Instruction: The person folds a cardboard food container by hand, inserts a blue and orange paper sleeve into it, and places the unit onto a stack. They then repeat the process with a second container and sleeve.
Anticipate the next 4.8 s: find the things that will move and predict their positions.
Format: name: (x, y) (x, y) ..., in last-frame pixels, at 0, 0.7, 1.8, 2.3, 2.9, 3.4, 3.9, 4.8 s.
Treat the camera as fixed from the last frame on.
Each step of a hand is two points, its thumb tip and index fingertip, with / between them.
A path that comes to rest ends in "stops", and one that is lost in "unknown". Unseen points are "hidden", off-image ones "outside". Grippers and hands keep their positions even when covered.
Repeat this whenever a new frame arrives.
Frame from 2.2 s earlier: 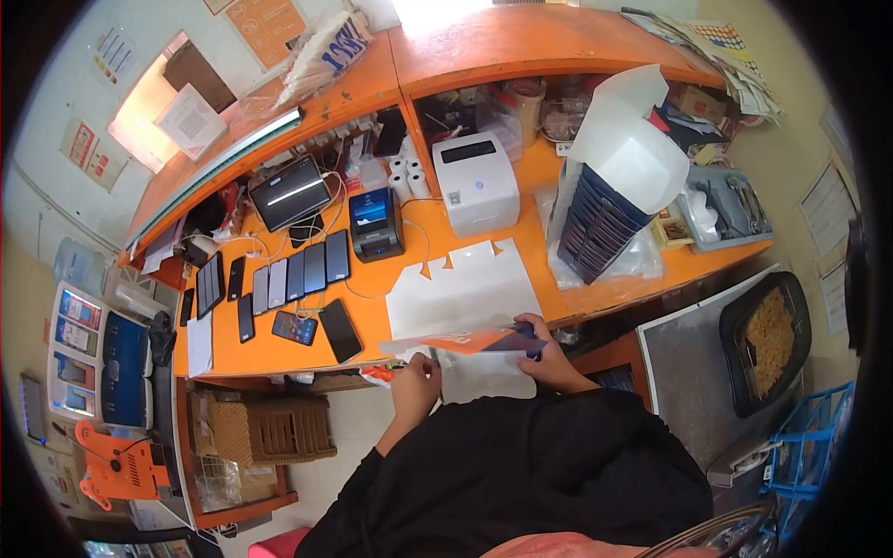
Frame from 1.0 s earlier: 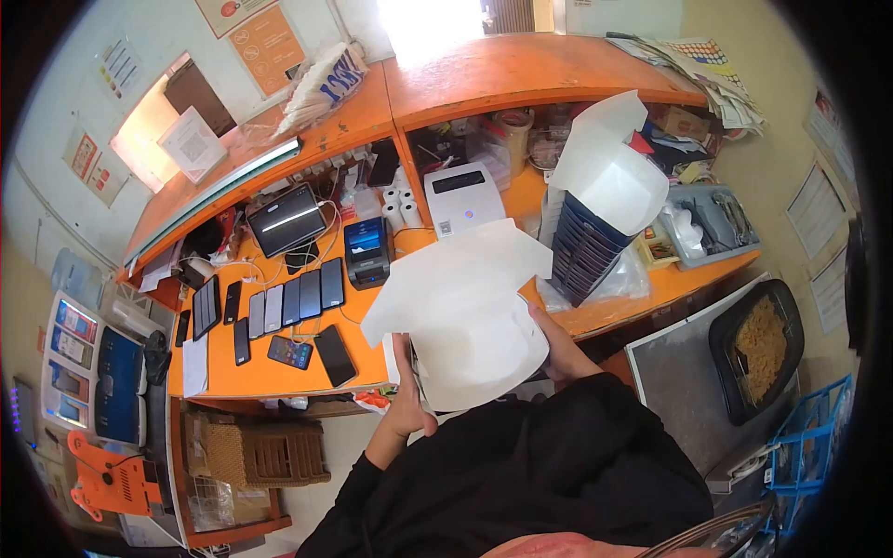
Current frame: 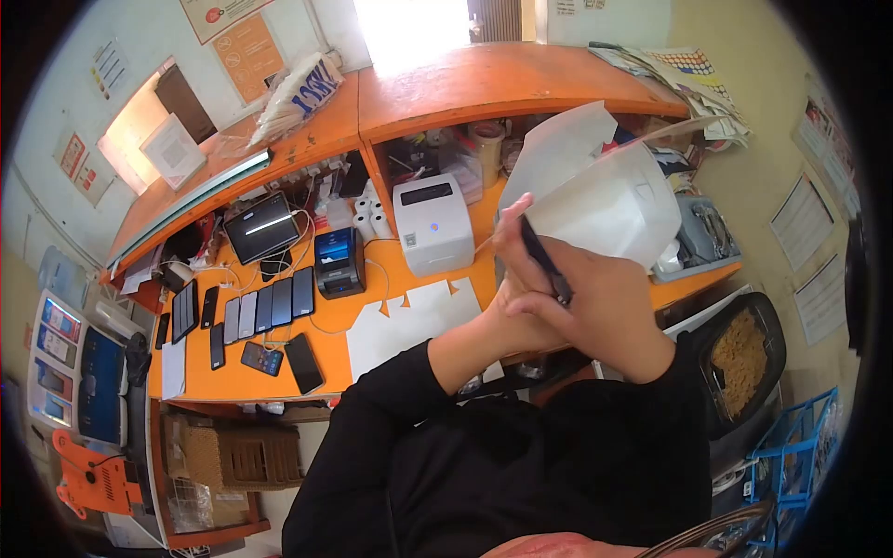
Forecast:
blue and orange cardboard food box with white interior: (600, 220) (574, 180) (575, 188) stops
blue and orange cardboard food box with white interior: (414, 324) (414, 324) (414, 324) (414, 324) (418, 342) (410, 347) (374, 343) (353, 369)
left hand: (591, 333)/(534, 215) (565, 260)/(558, 245) (558, 266)/(555, 252) (458, 385)/(464, 356) (436, 390)/(439, 376) (439, 387)/(438, 379) (422, 384)/(428, 362) (403, 361)/(406, 361)
right hand: (529, 302)/(545, 249) (551, 209)/(565, 198) (571, 292)/(561, 239) (620, 327)/(611, 305) (620, 451)/(644, 439) (358, 527)/(349, 533) (338, 467)/(317, 492) (413, 357)/(416, 356)

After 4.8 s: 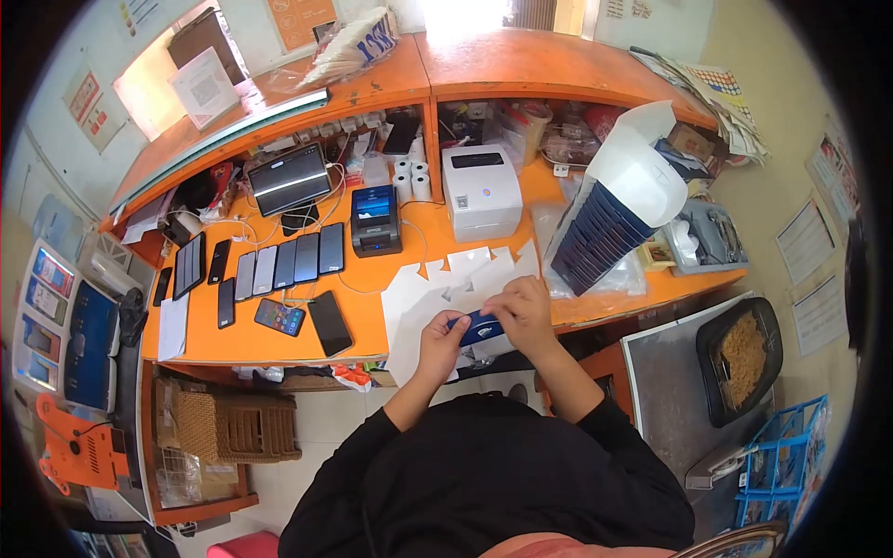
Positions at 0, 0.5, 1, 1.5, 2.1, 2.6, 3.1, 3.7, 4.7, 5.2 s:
blue and orange cardboard food box with white interior: (460, 310) (463, 313) (447, 349) (436, 339) (455, 337) (435, 342) (445, 366) (449, 397) (617, 257) (746, 179)
left hand: (465, 318)/(467, 319) (448, 353)/(449, 350) (423, 320)/(439, 309) (454, 341)/(462, 331) (450, 362)/(452, 357) (460, 361)/(456, 348) (384, 319)/(377, 302) (413, 390)/(404, 390) (539, 354)/(477, 262) (694, 269)/(693, 207)
right hand: (488, 311)/(493, 310) (556, 260)/(536, 243) (519, 374)/(480, 343) (474, 358)/(472, 329) (495, 324)/(491, 315) (471, 353)/(473, 333) (502, 356)/(512, 329) (487, 391)/(497, 360) (620, 343)/(641, 251) (694, 240)/(692, 213)

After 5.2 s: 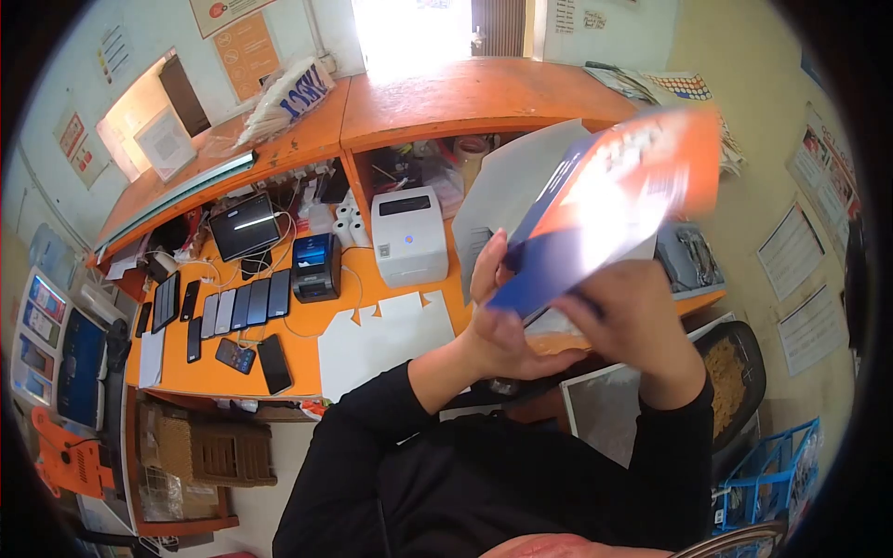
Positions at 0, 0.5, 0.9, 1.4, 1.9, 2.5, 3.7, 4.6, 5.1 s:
blue and orange cardboard food box with white interior: (593, 230) (540, 190) (546, 200) (538, 211) (535, 223) (526, 213) (512, 203) stops
blue and orange cardboard food box with white interior: (384, 342) (384, 342) (384, 342) (384, 342) (384, 342) (384, 342) (390, 351) (357, 361) (315, 377)
stack of nested blue cardboard food boxes: (526, 289) (526, 289) (526, 289) (532, 290) (540, 295) (529, 281) (512, 276) stops
left hand: (578, 334)/(551, 265) (543, 285)/(535, 268) (533, 293)/(537, 278) (537, 289)/(528, 275) (526, 269)/(523, 274) (491, 238)/(491, 244) (383, 356)/(386, 361) (326, 391)/(332, 394) (306, 356)/(328, 347)
right hand: (554, 309)/(549, 274) (528, 226)/(535, 212) (513, 248)/(527, 255) (549, 201)/(561, 180) (563, 191)/(571, 205) (563, 202)/(569, 215) (446, 353)/(444, 338) (428, 313)/(445, 301) (324, 436)/(313, 406)

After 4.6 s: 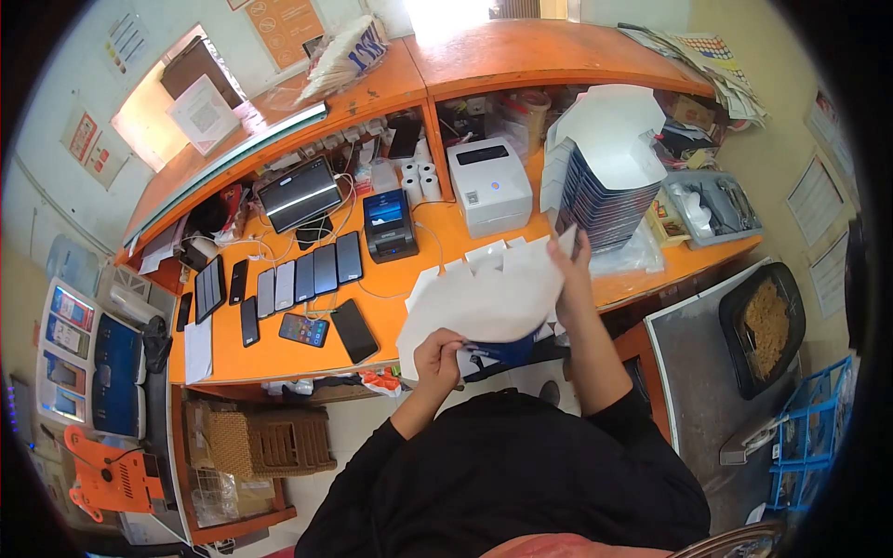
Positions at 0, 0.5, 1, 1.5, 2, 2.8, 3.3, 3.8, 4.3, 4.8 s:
blue and orange cardboard food box with white interior: (486, 300) (455, 320) (442, 310) (439, 317) (471, 301) (469, 328) (475, 347) (494, 370) (513, 330) (554, 274)
left hand: (456, 337)/(462, 339) (433, 300)/(451, 289) (465, 316)/(478, 309) (456, 319)/(469, 322) (470, 343)/(476, 338) (484, 365)/(485, 353) (430, 334)/(420, 316) (453, 364)/(448, 370) (489, 411)/(450, 322) (530, 351)/(482, 279)
right hand: (559, 241)/(563, 233) (491, 376)/(472, 344) (498, 357)/(490, 335) (492, 357)/(478, 338) (524, 316)/(511, 294) (499, 357)/(500, 350) (516, 362)/(525, 316) (537, 377)/(538, 342) (561, 327)/(552, 311) (593, 332)/(603, 268)

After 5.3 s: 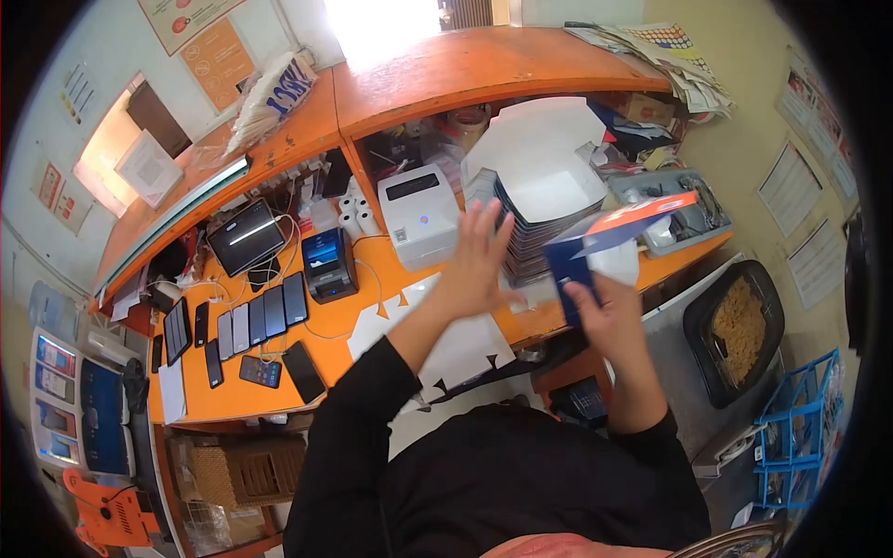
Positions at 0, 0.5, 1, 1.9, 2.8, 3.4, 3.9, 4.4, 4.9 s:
blue and orange cardboard food box with white interior: (603, 254) (573, 155) (557, 165) (552, 165) stops
blue and orange cardboard food box with white interior: (449, 342) (449, 342) (449, 342) (449, 342) (430, 333) (418, 335) (388, 357) (370, 370) (340, 394)
left hand: (518, 290)/(512, 218) (518, 225)/(518, 212) (539, 240)/(531, 224) (543, 236)/(542, 223) (453, 382)/(454, 371) (407, 338)/(414, 341) (404, 366)/(407, 367) (381, 396)/(385, 395) (361, 363)/(372, 350)
right hand: (570, 288)/(570, 279) (574, 169)/(575, 168) (542, 185)/(548, 178) (515, 202)/(530, 207) (521, 316)/(512, 308) (465, 334)/(467, 315) (419, 379)/(422, 374) (469, 308)/(467, 274) (404, 419)/(385, 389)

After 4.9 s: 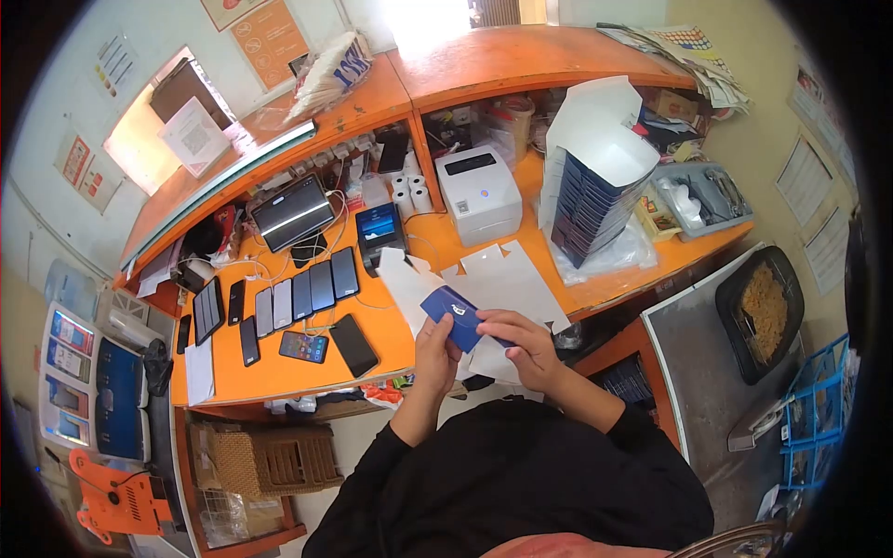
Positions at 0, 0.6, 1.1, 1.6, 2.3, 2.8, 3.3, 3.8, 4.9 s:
blue and orange cardboard food box with white interior: (453, 321) (422, 322) (464, 297) (452, 325) (477, 314) (527, 321) (566, 304) (637, 203) (693, 64)
left hand: (445, 313)/(454, 301) (463, 324)/(476, 333) (464, 348)/(463, 344) (474, 358)/(474, 353) (508, 357)/(499, 348) (444, 331)/(437, 334) (504, 349)/(488, 339) (571, 327)/(512, 262) (604, 194)/(600, 178)
right hand: (509, 352)/(482, 328) (482, 350)/(472, 326) (512, 317)/(506, 290) (494, 337)/(493, 335) (499, 341)/(513, 306) (553, 331)/(552, 306) (582, 308)/(575, 297) (634, 292)/(622, 235) (614, 119)/(613, 117)

